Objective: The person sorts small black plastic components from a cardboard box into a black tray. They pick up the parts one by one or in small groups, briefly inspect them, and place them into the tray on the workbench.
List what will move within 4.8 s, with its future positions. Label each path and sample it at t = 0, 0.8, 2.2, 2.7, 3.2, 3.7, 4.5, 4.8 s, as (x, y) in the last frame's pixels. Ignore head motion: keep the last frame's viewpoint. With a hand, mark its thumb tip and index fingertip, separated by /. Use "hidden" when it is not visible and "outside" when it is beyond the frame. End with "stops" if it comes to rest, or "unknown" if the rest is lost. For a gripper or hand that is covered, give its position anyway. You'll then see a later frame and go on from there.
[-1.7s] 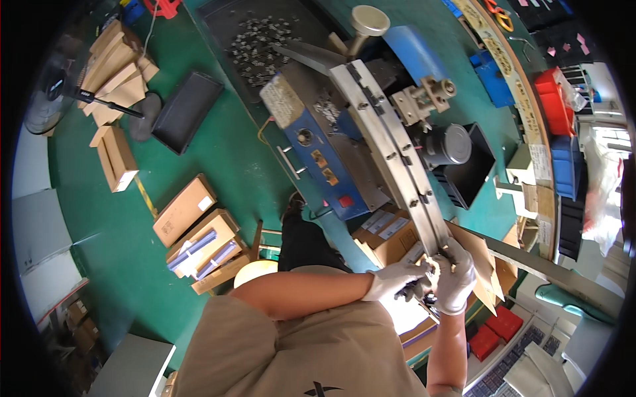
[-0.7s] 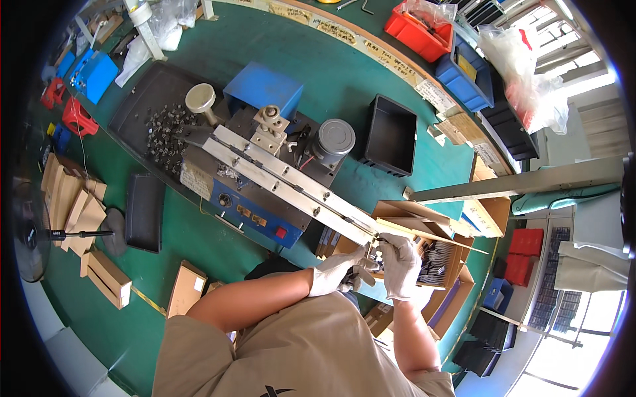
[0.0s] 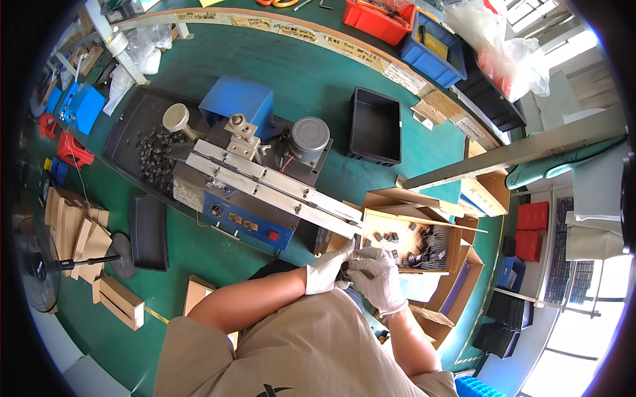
right hand: (355, 270)/(355, 264) (371, 233)/(369, 219) (362, 232)/(365, 221) (355, 259)/(356, 252) (379, 239)/(378, 225) (362, 229)/(362, 216) (374, 231)/(372, 222) (368, 232)/(366, 221)

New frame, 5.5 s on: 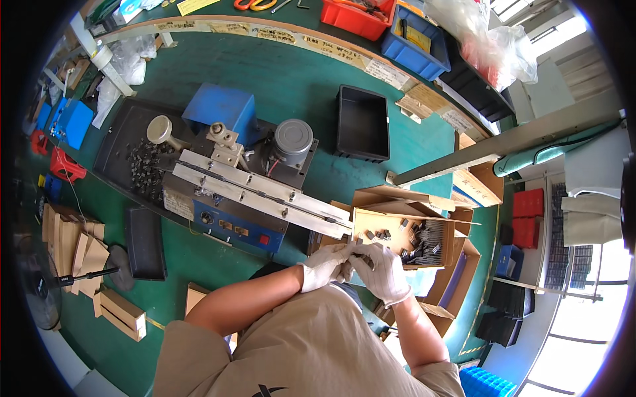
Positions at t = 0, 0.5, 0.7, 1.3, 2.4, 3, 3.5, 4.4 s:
bunch of small black components: hidden hidden hidden (401, 251) (410, 251) (394, 252) (385, 251) (378, 250)
left hand: (350, 239)/(357, 259) (345, 237)/(357, 254) (347, 240)/(356, 257) (389, 259)/(407, 248) (390, 257)/(407, 258) (381, 255)/(390, 254) (377, 252)/(384, 248) (384, 237)/(387, 238)
right hand: (357, 259)/(355, 253) (359, 232)/(352, 211) (353, 232)/(353, 206) (452, 265)/(452, 259) (444, 276)/(443, 271) (442, 277)/(441, 271) (442, 275)/(442, 269) (401, 228)/(396, 231)

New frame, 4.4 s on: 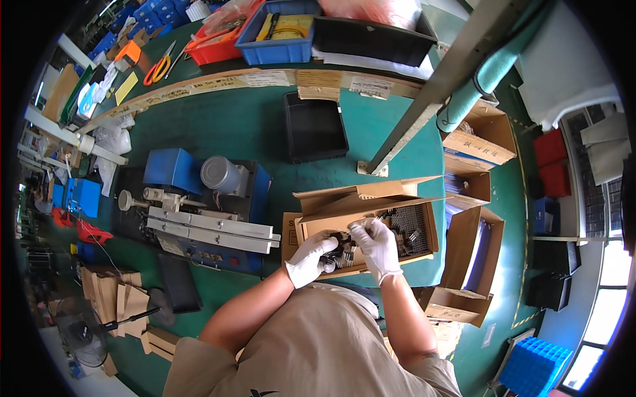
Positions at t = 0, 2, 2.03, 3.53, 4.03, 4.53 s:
bunch of small black components: (333, 253) (318, 269) stops
left hand: (334, 239)/(345, 238) (316, 256)/(329, 257) stops
right hand: (353, 225)/(353, 229) (343, 253)/(336, 241) (337, 251)/(329, 237) (336, 257)/(336, 254) (301, 237)/(294, 233) (306, 262)/(304, 246)

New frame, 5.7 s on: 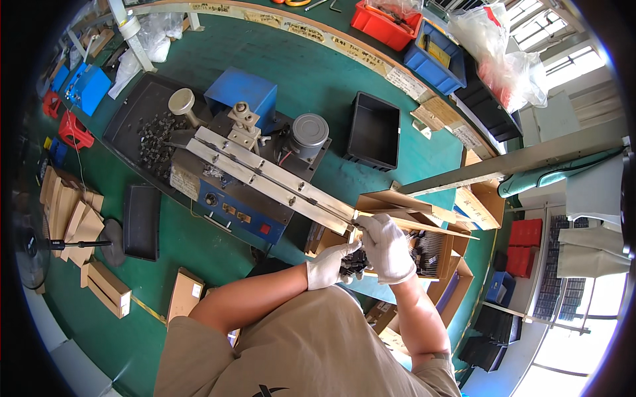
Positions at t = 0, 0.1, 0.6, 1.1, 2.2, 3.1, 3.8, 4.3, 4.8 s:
right hand: (366, 231)/(361, 219) (361, 229)/(355, 217) (365, 258)/(365, 248) (366, 232)/(364, 224) (375, 243)/(375, 235) (376, 259)/(375, 252) (359, 226)/(360, 218) (366, 261)/(365, 253) (371, 248)/(373, 244)

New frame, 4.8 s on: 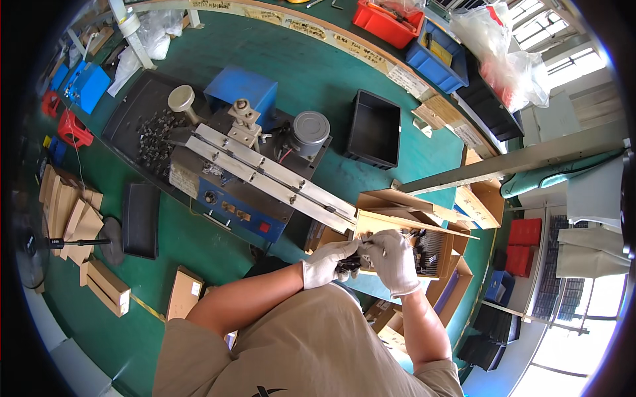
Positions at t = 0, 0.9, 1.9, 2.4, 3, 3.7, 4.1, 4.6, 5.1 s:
left hand: (354, 240)/(365, 255) (347, 232)/(361, 256) (346, 232)/(360, 255) (342, 231)/(358, 253) (344, 230)/(362, 251) (340, 231)/(358, 250) (345, 232)/(361, 253) (352, 240)/(363, 254) (346, 234)/(359, 251)
right hand: (371, 246)/(373, 243) (360, 249)/(364, 240) (369, 239)/(370, 236) (363, 226)/(362, 220) (362, 257)/(362, 250) (355, 227)/(358, 218) (362, 267)/(357, 256) (374, 250)/(376, 246) (366, 226)/(367, 219)

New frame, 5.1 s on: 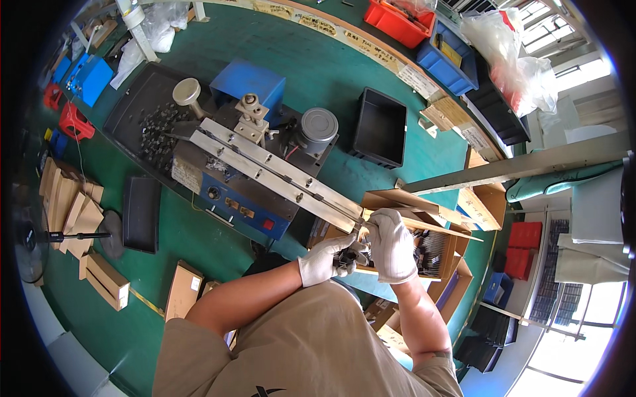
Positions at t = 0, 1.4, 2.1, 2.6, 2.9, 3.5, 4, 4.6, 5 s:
right hand: (372, 226)/(373, 219) (374, 232)/(368, 212) (355, 257)/(359, 251) (370, 227)/(371, 222) (358, 235)/(364, 223) (364, 245)/(370, 236) (351, 242)/(362, 217) (356, 269)/(351, 259) (367, 267)/(359, 258)

